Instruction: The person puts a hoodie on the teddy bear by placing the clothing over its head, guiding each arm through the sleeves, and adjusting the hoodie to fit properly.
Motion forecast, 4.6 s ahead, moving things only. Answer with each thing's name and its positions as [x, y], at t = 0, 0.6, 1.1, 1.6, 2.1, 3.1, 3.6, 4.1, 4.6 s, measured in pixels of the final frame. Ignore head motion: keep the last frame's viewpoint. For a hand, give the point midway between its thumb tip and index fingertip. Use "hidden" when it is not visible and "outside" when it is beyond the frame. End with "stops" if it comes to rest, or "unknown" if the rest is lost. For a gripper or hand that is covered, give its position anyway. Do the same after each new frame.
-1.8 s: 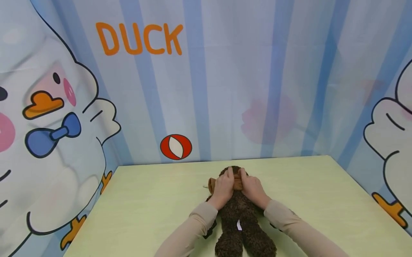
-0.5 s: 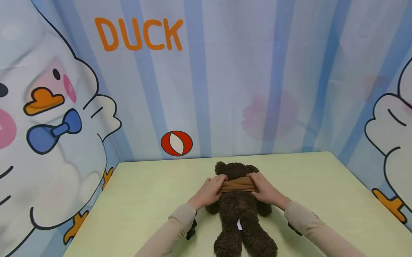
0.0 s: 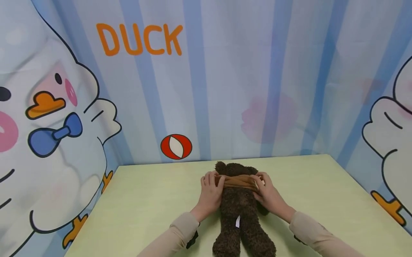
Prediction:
left hand: [221, 177] [227, 190] [230, 195] [224, 192] [222, 192] [223, 189] [226, 191] [225, 194] [225, 188]
right hand: [246, 179] [247, 185] [243, 193] [244, 193] [242, 193] [240, 188] [242, 191] [240, 192] [236, 185]

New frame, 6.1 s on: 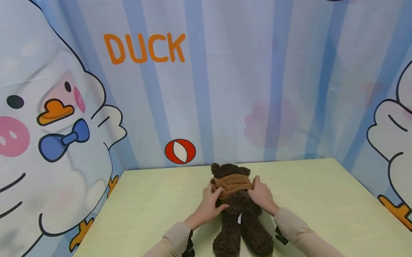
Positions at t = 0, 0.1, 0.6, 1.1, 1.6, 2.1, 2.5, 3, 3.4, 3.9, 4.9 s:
dark brown teddy bear: [237, 203] [237, 203] [240, 201] [240, 197] [238, 190] [238, 188] [238, 192] [235, 196] [236, 198] stops
small brown hoodie: [232, 184] [233, 183] [235, 181] [234, 175] [223, 170] [218, 173] [223, 173] [231, 175] [232, 178] [231, 183] [233, 189]
left hand: [225, 194] [224, 193] [225, 187] [220, 183] [216, 178] [217, 180] [216, 183] [220, 182] [223, 181] [228, 191] [230, 198]
right hand: [249, 184] [249, 184] [251, 183] [248, 178] [250, 178] [249, 177] [252, 184] [246, 182] [246, 184] [242, 188] [238, 199]

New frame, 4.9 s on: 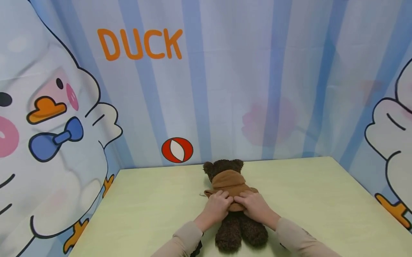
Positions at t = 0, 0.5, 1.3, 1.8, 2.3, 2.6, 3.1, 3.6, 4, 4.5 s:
small brown hoodie: [231, 188] [231, 187] [233, 193] [235, 197] [232, 200] [231, 200] [231, 200] [234, 195] stops
left hand: [228, 198] [224, 198] [226, 172] [225, 172] [218, 179] [217, 185] [214, 192] [216, 183] [210, 190] [207, 187]
right hand: [236, 198] [238, 192] [240, 168] [240, 173] [238, 177] [237, 182] [240, 188] [246, 180] [244, 186] [249, 190]

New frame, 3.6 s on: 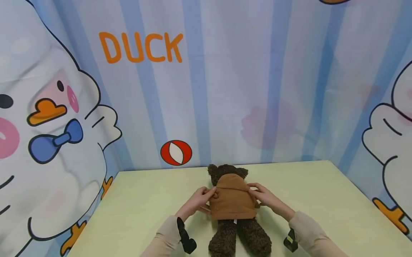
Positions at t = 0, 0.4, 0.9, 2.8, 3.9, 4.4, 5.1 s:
dark brown teddy bear: [233, 204] [233, 204] [231, 205] [232, 202] [235, 198] [230, 194] [233, 199]
small brown hoodie: [232, 198] [233, 198] [230, 197] [231, 195] [228, 188] [226, 188] [233, 192]
left hand: [214, 186] [208, 192] [206, 190] [205, 206] [219, 194] [216, 188] [219, 195]
right hand: [244, 183] [242, 189] [247, 193] [247, 211] [240, 192] [220, 219] [245, 192]

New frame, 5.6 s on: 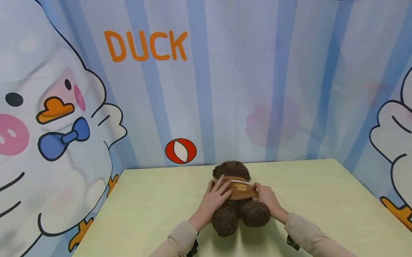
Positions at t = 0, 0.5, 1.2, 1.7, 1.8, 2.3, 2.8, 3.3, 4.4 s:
small brown hoodie: [238, 189] [238, 191] [236, 192] [237, 192] [238, 193] [239, 193] [237, 194] [239, 194] [240, 197]
left hand: [225, 191] [224, 194] [228, 199] [232, 192] [234, 190] [236, 192] [237, 194] [238, 195] [240, 198]

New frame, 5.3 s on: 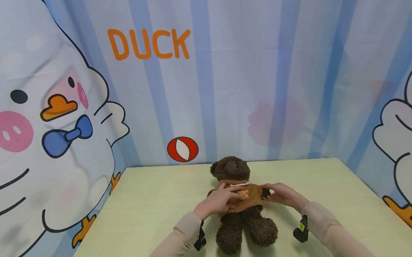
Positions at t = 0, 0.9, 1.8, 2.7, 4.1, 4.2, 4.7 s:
small brown hoodie: [241, 196] [235, 192] [233, 198] [232, 203] [237, 196] [237, 195] [237, 192]
left hand: [239, 196] [213, 187] [210, 194] [215, 199] [218, 199] [218, 198] [225, 188]
right hand: [256, 183] [247, 183] [243, 189] [243, 194] [248, 191] [248, 191] [242, 196]

